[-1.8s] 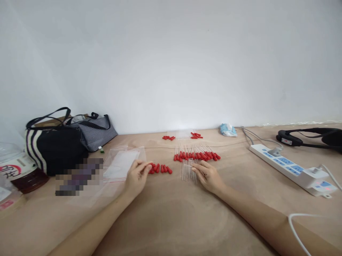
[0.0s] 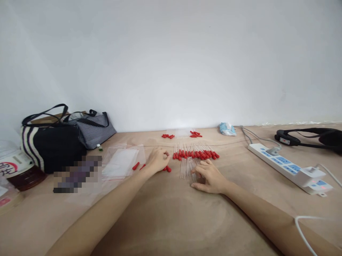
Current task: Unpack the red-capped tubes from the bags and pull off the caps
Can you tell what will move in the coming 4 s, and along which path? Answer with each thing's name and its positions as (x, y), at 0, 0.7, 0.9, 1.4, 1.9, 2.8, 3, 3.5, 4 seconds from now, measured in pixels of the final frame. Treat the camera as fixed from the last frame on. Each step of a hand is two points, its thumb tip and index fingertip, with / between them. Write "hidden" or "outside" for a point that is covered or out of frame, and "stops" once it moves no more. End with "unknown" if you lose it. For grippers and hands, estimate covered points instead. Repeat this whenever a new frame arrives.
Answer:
red rubber cap: hidden (176, 151) (173, 171) (173, 181) (176, 183) (135, 158) (134, 160) (137, 163) (140, 166)
clear glass tube: hidden (179, 146) (183, 167) (183, 179) (184, 183) (195, 159) (197, 158) (197, 166) hidden
left hand: (170, 156)/(169, 158) (176, 152)/(175, 156) (172, 171)/(172, 173) (176, 182)/(178, 176) (175, 183)/(176, 185) (140, 160)/(141, 154) (136, 163)/(134, 159) (152, 160)/(152, 158) (177, 155)/(171, 155)
right hand: (192, 187)/(192, 176) (198, 166)/(196, 162) (191, 176)/(189, 162) (183, 181)/(180, 179) (185, 183)/(183, 182) (198, 165)/(193, 161) (202, 162)/(198, 160) (198, 164)/(197, 165) (202, 160)/(202, 166)

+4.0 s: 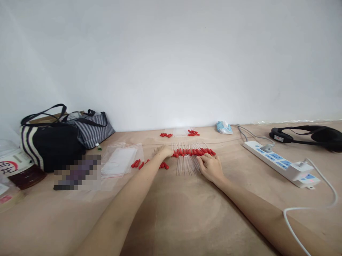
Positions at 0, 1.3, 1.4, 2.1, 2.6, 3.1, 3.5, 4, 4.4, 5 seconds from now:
red rubber cap: (174, 154) (173, 181) (172, 181) (138, 159) (147, 161) hidden hidden hidden hidden hidden
clear glass tube: (174, 147) (180, 180) (180, 181) (193, 157) (195, 164) hidden hidden hidden hidden hidden
red rubber cap: hidden hidden hidden hidden hidden (175, 152) (172, 153) (169, 176) (172, 177) (172, 179)
clear glass tube: hidden hidden hidden hidden hidden (176, 145) (173, 145) (179, 173) (181, 175) (180, 179)
left hand: (175, 153)/(169, 153) (174, 181)/(173, 182) (173, 181)/(172, 183) (140, 159)/(140, 155) (155, 159)/(154, 160) (179, 158)/(176, 154) (169, 148)/(169, 151) (166, 179)/(168, 178) (173, 182)/(176, 173) (171, 179)/(173, 182)
right hand: (199, 157)/(199, 164) (182, 180)/(181, 181) (182, 181)/(182, 181) (198, 160)/(194, 158) (197, 161)/(195, 162) (192, 161)/(193, 162) (194, 161)/(193, 161) (181, 180)/(178, 168) (180, 179)/(177, 176) (181, 179)/(180, 180)

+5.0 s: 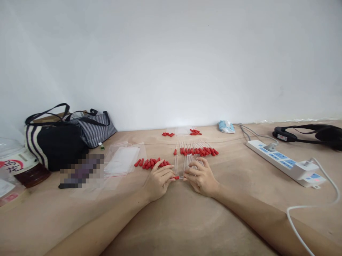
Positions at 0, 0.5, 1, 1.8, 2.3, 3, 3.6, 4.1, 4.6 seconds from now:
red rubber cap: (176, 178) (147, 157) (142, 159) hidden hidden hidden hidden hidden hidden
clear glass tube: (183, 178) (194, 165) (201, 160) hidden hidden hidden hidden hidden hidden
red rubber cap: (175, 152) (175, 152) (175, 152) (173, 148) (174, 173) (177, 176) (176, 179) (174, 180) (135, 158)
clear glass tube: (176, 146) (176, 146) (176, 146) (176, 143) (183, 172) (184, 177) (183, 178) (183, 179) (204, 160)
left hand: (174, 177)/(176, 181) (147, 160)/(149, 156) (146, 158)/(144, 157) (173, 148)/(170, 150) (174, 174)/(173, 175) (178, 178)/(179, 177) (176, 179)/(177, 181) (171, 178)/(172, 180) (141, 157)/(137, 156)
right hand: (185, 178)/(184, 178) (197, 166)/(193, 163) (202, 160)/(201, 162) (201, 157)/(200, 159) (186, 176)/(183, 167) (186, 178)/(184, 177) (187, 179)/(187, 179) (191, 177)/(191, 179) (208, 165)/(205, 162)

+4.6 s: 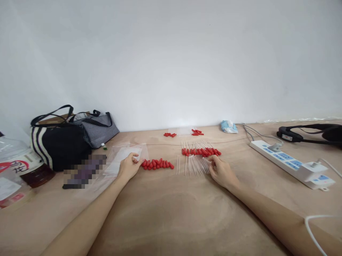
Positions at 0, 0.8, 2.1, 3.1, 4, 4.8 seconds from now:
red rubber cap: hidden (177, 150) (180, 181) (157, 157) (146, 156) hidden
clear glass tube: hidden (181, 145) (188, 180) (200, 159) (199, 164) hidden
left hand: (143, 158)/(139, 157) (179, 151)/(176, 153) (183, 183)/(184, 178) (157, 161)/(160, 157) (151, 154)/(151, 154) unknown
right hand: (211, 166)/(207, 163) (208, 162)/(206, 164) (189, 181)/(185, 179) (204, 163)/(199, 161) (201, 162)/(201, 161) (208, 157)/(206, 159)

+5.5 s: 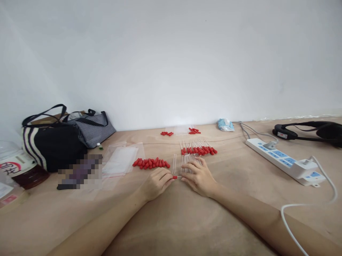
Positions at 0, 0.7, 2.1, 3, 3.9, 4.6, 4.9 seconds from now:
red rubber cap: hidden hidden hidden hidden (173, 177) (165, 175) (144, 152)
clear glass tube: hidden hidden hidden hidden (181, 177) (189, 170) (193, 159)
left hand: (173, 179)/(173, 179) (174, 181)/(175, 184) (171, 153)/(169, 156) unknown
right hand: (182, 179)/(180, 175) (185, 180)/(184, 180) (198, 161)/(199, 160) (201, 158)/(200, 154) (182, 177)/(180, 175) (191, 171)/(188, 170) (194, 161)/(190, 159)

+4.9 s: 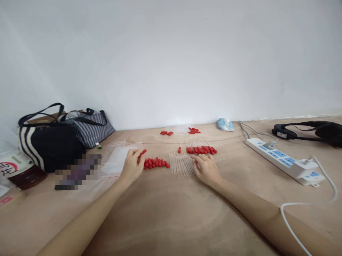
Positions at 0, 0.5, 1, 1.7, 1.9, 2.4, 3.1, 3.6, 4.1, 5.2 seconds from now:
red rubber cap: (179, 150) (179, 150) (179, 150) (169, 169) (171, 176) (175, 178) (173, 176) (149, 152) (146, 149) hidden
clear glass tube: (180, 144) (180, 144) (180, 144) (181, 168) (182, 175) (182, 178) (182, 176) (193, 159) (191, 164) hidden
left hand: (145, 155)/(147, 150) (149, 152)/(146, 156) (175, 148)/(171, 151) (171, 169)/(168, 169) (173, 177)/(171, 177) (176, 179)/(177, 178) (170, 177)/(172, 179) (149, 156)/(151, 151) (154, 148)/(151, 154) (176, 155)/(173, 160)
right hand: (194, 161)/(190, 159) (189, 163)/(190, 164) (200, 154)/(203, 163) (188, 171)/(186, 159) (182, 179)/(180, 174) (183, 177)/(185, 178) (188, 175)/(191, 177) (195, 162)/(191, 160) (190, 165)/(191, 164) (200, 157)/(200, 151)

